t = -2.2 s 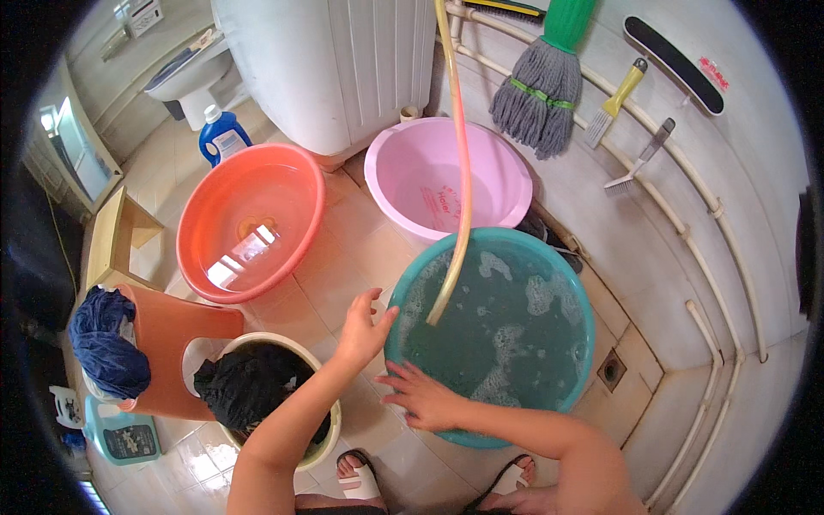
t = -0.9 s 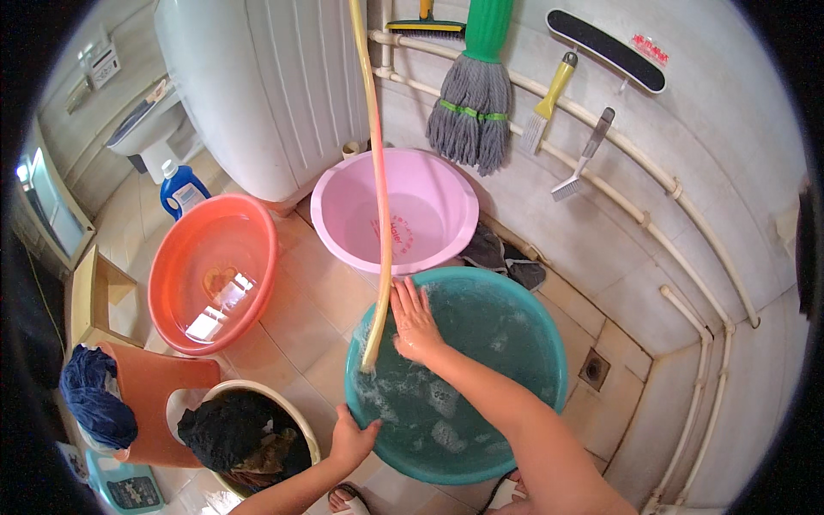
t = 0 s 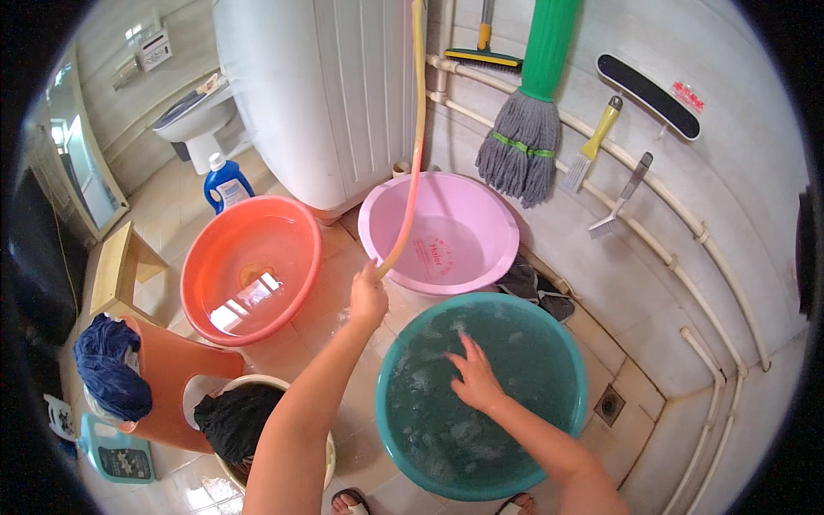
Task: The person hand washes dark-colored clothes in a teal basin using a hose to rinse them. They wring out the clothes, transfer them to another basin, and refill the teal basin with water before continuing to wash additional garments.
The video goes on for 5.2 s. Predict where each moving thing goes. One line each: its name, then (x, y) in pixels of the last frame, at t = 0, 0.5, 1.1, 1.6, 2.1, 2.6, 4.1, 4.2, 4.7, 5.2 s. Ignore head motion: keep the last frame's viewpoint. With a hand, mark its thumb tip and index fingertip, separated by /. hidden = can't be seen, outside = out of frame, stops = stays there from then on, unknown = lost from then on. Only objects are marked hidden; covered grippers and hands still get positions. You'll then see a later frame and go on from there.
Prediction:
teal plastic basin: (482, 395) (482, 395) (481, 395) (483, 397) (479, 399) (492, 404) (511, 394) (514, 393) (519, 391) (530, 389)
yellow and pink rubber hose: (417, 167) (441, 160) stops
left hand: (386, 283)/(376, 259) (398, 284)/(403, 270) (399, 362)/(389, 347) (398, 379)/(387, 366) (385, 400)/(385, 393) (409, 416)/(409, 402) (493, 380)/(489, 369) (497, 379)/(493, 369) (518, 374)/(509, 367) (552, 371)/(541, 367)
right hand: (458, 379)/(452, 356) (433, 406)/(433, 374) (509, 338)/(526, 298) (514, 476)/(521, 463) (555, 434)/(573, 402) (577, 407)/(594, 389) (579, 403)/(597, 385) (578, 403)/(597, 384) (579, 407)/(596, 384) (576, 409)/(594, 387)

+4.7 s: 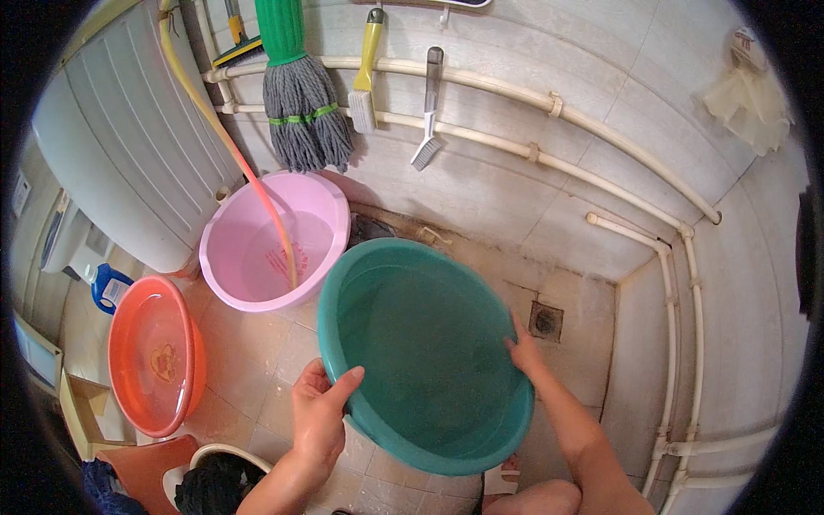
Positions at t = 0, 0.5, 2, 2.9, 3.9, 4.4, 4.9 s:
teal plastic basin: (424, 358) (435, 350) (430, 346) (400, 302) (370, 361) (370, 378) (371, 392)
left hand: (359, 370)/(349, 364) (389, 357)/(377, 354) (403, 303)/(390, 293) (536, 363)/(522, 344) (283, 441)/(272, 431) (280, 409)/(252, 389) (284, 370)/(269, 346)
right hand: (506, 340)/(514, 310) (507, 342)/(514, 312) (491, 366)/(501, 344) (423, 372)/(429, 348) (466, 344)/(481, 320) (443, 323)/(445, 291) (303, 293)/(304, 279)

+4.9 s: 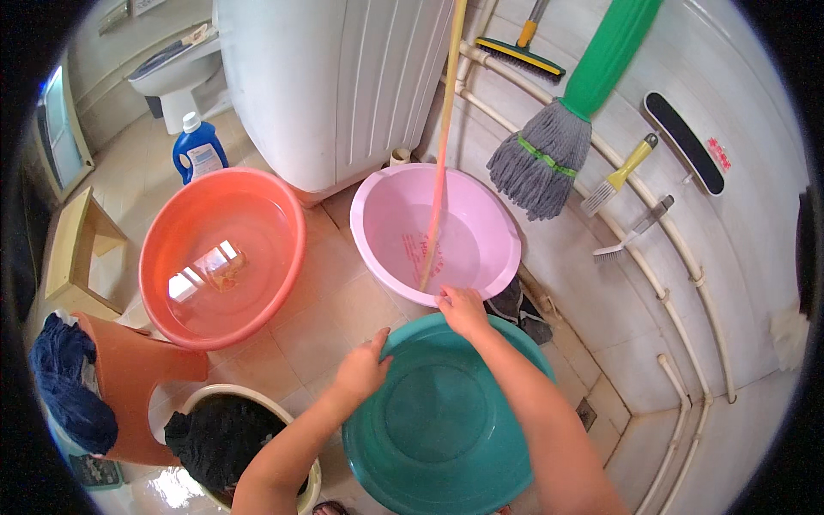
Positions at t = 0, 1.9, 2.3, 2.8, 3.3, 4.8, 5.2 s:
teal plastic basin: (447, 415) (472, 399) (456, 402) (447, 409) stops
yellow and pink rubber hose: (442, 161) (443, 152) (374, 166) (406, 201) (383, 215) (396, 245) (399, 245)
left hand: (390, 362)/(386, 331) (402, 372)/(394, 348) (380, 362)/(371, 346) (373, 355)/(365, 339) (391, 349)/(383, 326) stops
right hand: (442, 300)/(445, 287) (419, 256)/(417, 254) (425, 325)/(414, 309) (400, 371)/(389, 347) (394, 387)/(383, 368) (401, 425)/(399, 401) (438, 414)/(448, 392)

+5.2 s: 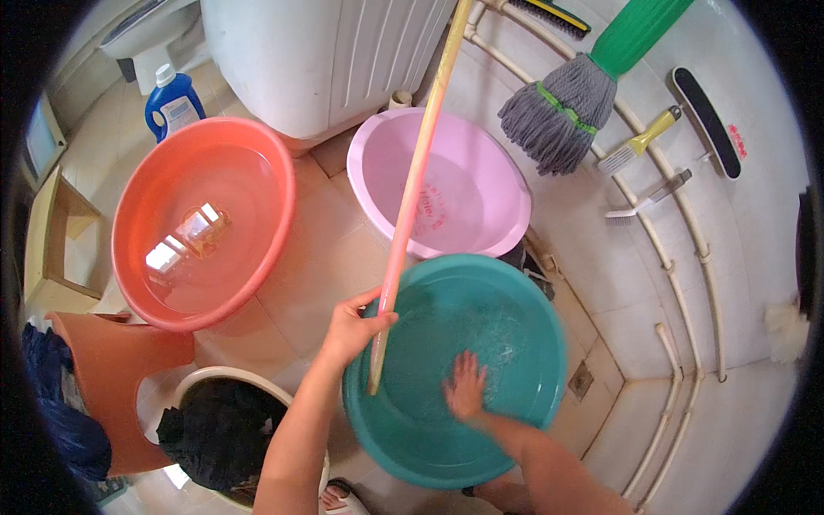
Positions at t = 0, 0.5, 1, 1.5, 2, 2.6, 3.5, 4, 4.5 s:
teal plastic basin: (455, 371) (455, 371) (455, 371) (455, 371) (455, 371) (455, 371) (498, 358) (544, 345) (516, 371)
yellow and pink rubber hose: (411, 196) (406, 199) (408, 200) (407, 203) (408, 203) (403, 201) (420, 197) (433, 192) (469, 190)
left hand: (394, 317)/(388, 290) (391, 318)/(384, 289) (390, 324)/(386, 297) (388, 328)/(384, 301) (390, 329)/(385, 301) (382, 328)/(373, 301) (401, 320)/(399, 296) (411, 324)/(410, 300) (455, 336)/(450, 311)
right hand: (440, 378)/(450, 355) (447, 368)/(464, 347) (444, 356)/(460, 336) (430, 392)/(431, 367) (499, 361)/(496, 337) (421, 363)/(419, 331) (604, 359)/(604, 336) (640, 376)/(645, 372) (629, 358)/(629, 337)

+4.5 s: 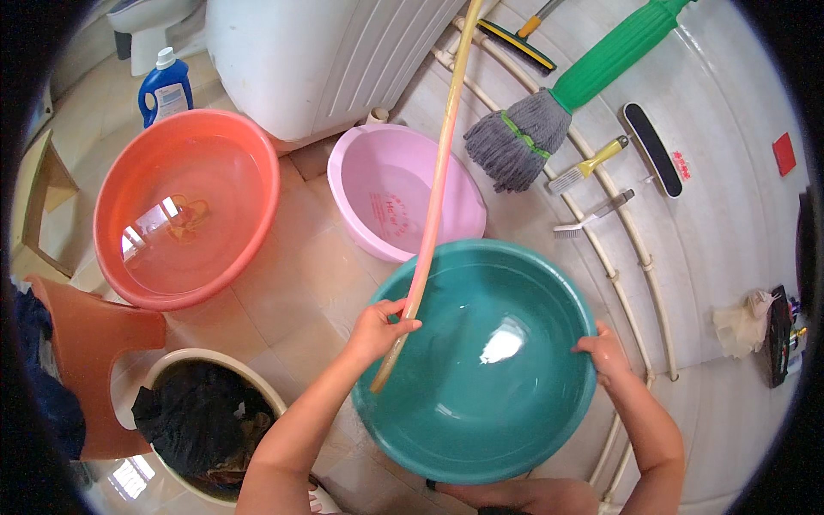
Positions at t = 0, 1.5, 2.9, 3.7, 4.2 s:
teal plastic basin: (474, 360) (440, 384) (435, 380) (436, 368) (421, 359)
yellow and pink rubber hose: (436, 200) (525, 173) (543, 184) (518, 212) (485, 222)
left hand: (419, 326)/(415, 304) (363, 332)/(357, 306) (356, 320)/(354, 293) (354, 312)/(351, 283) (352, 293)/(347, 266)
right hand: (577, 348)/(576, 331) (412, 301)/(400, 296) (445, 281)/(435, 278) (519, 360)/(513, 361) (506, 379)/(499, 384)

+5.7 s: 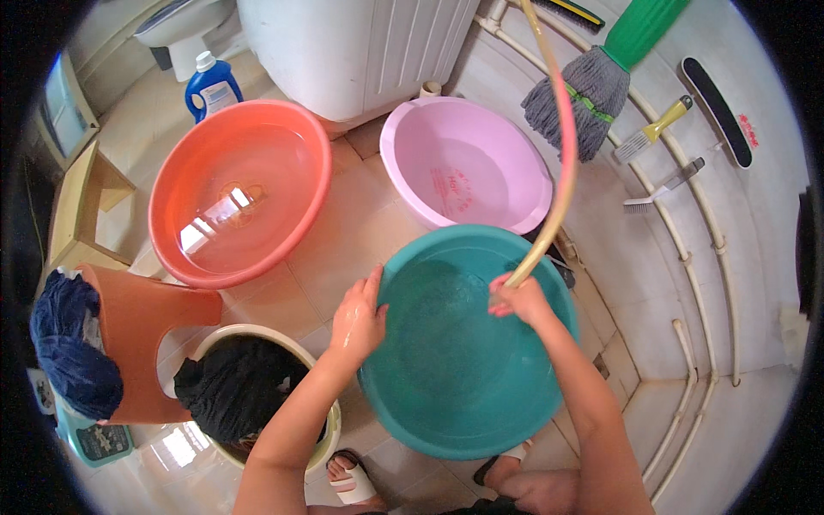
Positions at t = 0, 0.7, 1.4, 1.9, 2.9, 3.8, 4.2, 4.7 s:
teal plastic basin: (466, 341) (470, 340) (472, 361) (602, 361) (619, 321) (493, 345) (499, 340) (499, 340)
yellow and pink rubber hose: (569, 139) (433, 91) (509, 125) (557, 122) (521, 107) (484, 113) (490, 120) (501, 119)
left hand: (384, 308)/(379, 269) (392, 296)/(386, 268) (366, 358)/(357, 346) (514, 387)/(507, 376) (479, 475)/(492, 479) (372, 340)/(355, 326) (379, 342)/(350, 320) (257, 425)/(211, 367)
right hand: (493, 286)/(493, 285) (468, 259)/(470, 259) (517, 279)/(517, 286) (552, 269)/(543, 278) (535, 272)/(528, 280) (475, 302)/(473, 294) (469, 302)/(475, 291) (477, 298)/(477, 288)

